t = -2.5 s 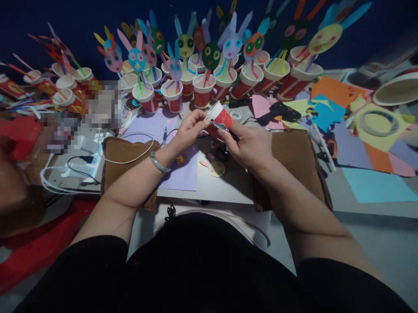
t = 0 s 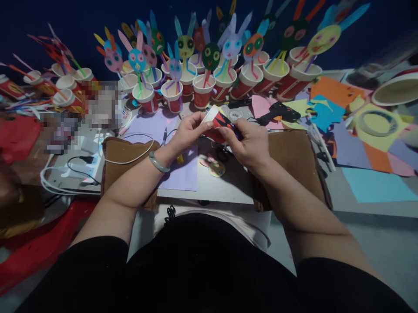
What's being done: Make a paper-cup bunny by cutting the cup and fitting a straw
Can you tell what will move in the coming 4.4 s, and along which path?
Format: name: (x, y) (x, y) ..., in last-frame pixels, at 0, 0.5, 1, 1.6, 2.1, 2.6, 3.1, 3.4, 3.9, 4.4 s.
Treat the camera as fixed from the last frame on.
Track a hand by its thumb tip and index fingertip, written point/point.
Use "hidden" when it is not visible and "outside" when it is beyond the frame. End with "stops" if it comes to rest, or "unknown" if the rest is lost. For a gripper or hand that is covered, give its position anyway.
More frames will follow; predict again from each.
red paper cup: (216, 124) (219, 129) (226, 121) (226, 119) (221, 109) (209, 118) (215, 127) (216, 126) (215, 127) (215, 129)
small dark thread snips: (228, 125) hidden hidden (249, 116) (225, 135) (226, 141) (256, 133) (245, 141) stops
left hand: (216, 121)/(207, 126) (214, 125)/(207, 123) (214, 125)/(206, 119) (206, 122)/(204, 126) (214, 135)/(212, 104) (215, 139)/(210, 105) (210, 135)/(216, 111) (212, 142)/(217, 111) (215, 144)/(216, 112) (216, 144)/(218, 114)

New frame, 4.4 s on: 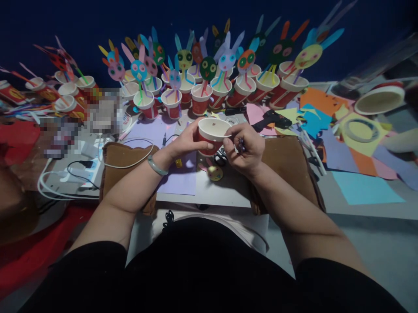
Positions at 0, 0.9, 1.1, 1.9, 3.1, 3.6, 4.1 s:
red paper cup: (213, 135) (213, 147) (212, 145) (216, 138) (216, 138) (216, 136) (212, 138)
small dark thread snips: (241, 147) (252, 126) (250, 127) (241, 129) (230, 130) (233, 129) (224, 135)
left hand: (213, 149)/(216, 121) (213, 141)/(210, 140) (211, 137)/(210, 137) (212, 136)/(209, 135) (211, 133)/(208, 134) (211, 128)/(206, 132) (212, 125)/(205, 131)
right hand: (223, 140)/(235, 147) (232, 128)/(238, 136) unknown

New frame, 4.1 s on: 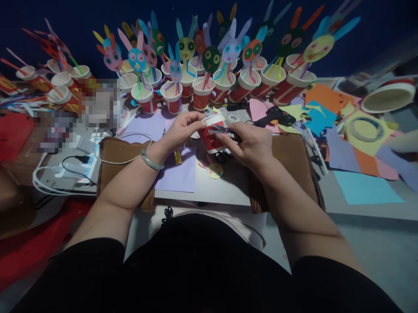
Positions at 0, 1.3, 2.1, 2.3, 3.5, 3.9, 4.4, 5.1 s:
red paper cup: (213, 134) (212, 138) (212, 141) (212, 141) (210, 148) (213, 148) (214, 145) (216, 117)
small dark thread snips: (225, 131) (226, 136) (223, 137) (223, 136) (227, 131) (230, 128) (233, 124) (222, 131)
left hand: (214, 121)/(205, 127) (210, 128)/(204, 130) (210, 129)/(207, 130) (210, 129)/(206, 129) (218, 145)/(207, 139) (216, 137)/(206, 137) (216, 138)/(207, 135) (208, 117)/(203, 121)
right hand: (216, 135)/(220, 132) (214, 137)/(222, 137) (214, 137)/(223, 137) (215, 137)/(223, 138) (213, 135)/(221, 139) (216, 130)/(224, 137) (221, 124)/(224, 129) (220, 119)/(217, 138)

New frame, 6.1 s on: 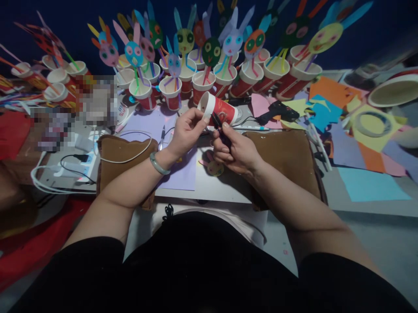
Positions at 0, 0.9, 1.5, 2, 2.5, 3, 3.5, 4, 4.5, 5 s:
red paper cup: (217, 111) (217, 112) (212, 116) (210, 118) (209, 122) (210, 120) (210, 123) (210, 124) (209, 125) (206, 135)
right hand: (217, 114)/(214, 136) (217, 114)/(215, 135) (217, 114)/(217, 134) (217, 118)/(218, 136) (218, 119)/(218, 137) (219, 118)/(219, 136) (220, 119)/(220, 138) (218, 120)/(219, 137) (221, 117)/(222, 135) (220, 123)/(223, 141)

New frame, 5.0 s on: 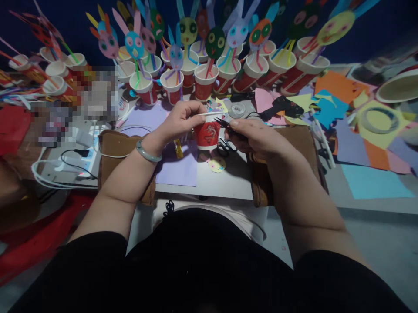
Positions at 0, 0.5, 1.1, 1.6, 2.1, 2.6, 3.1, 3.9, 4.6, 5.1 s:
red paper cup: (208, 130) (201, 139) (195, 143) (192, 143) (190, 142) (196, 139) (213, 118) (216, 121) stops
small dark thread snips: (227, 126) (222, 131) (216, 134) (213, 136) (212, 138) (213, 131) (219, 122) (221, 121) (221, 120) (240, 115)
left hand: (211, 118)/(202, 121) (209, 124)/(200, 125) (206, 129)/(199, 129) (203, 131)/(197, 132) (197, 128)/(193, 129) (203, 121)/(194, 123) (211, 105)/(204, 114) (214, 110)/(207, 115) stops
right hand: (223, 118)/(226, 137) (219, 127)/(224, 143) (214, 130)/(220, 147) (211, 134)/(218, 149) (207, 132)/(214, 149) (213, 126)/(217, 142) (216, 125)/(221, 128) (218, 124)/(222, 129) (218, 124)/(223, 129) (226, 115)/(234, 121)

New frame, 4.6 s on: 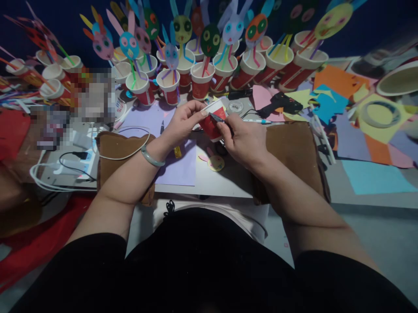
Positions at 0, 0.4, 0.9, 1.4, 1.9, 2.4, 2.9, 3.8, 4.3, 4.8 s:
red paper cup: (214, 120) (215, 120) (216, 126) (218, 126) (218, 125) (213, 106) (217, 103) (218, 103) (219, 104) (218, 107)
small dark thread snips: (218, 118) (236, 113) (235, 115) (237, 110) (238, 111) (268, 92) (218, 128) stops
left hand: (211, 108)/(203, 114) (210, 106)/(204, 112) (210, 104)/(204, 115) (212, 108)/(203, 120) (213, 120)/(204, 120) (208, 109)/(202, 111) (212, 110)/(200, 116) stops
right hand: (215, 122)/(221, 127) (222, 113)/(231, 119) (214, 122)/(226, 121) (214, 119)/(221, 115) (216, 116)/(222, 116) (247, 105)/(230, 121) (214, 114)/(210, 132) stops

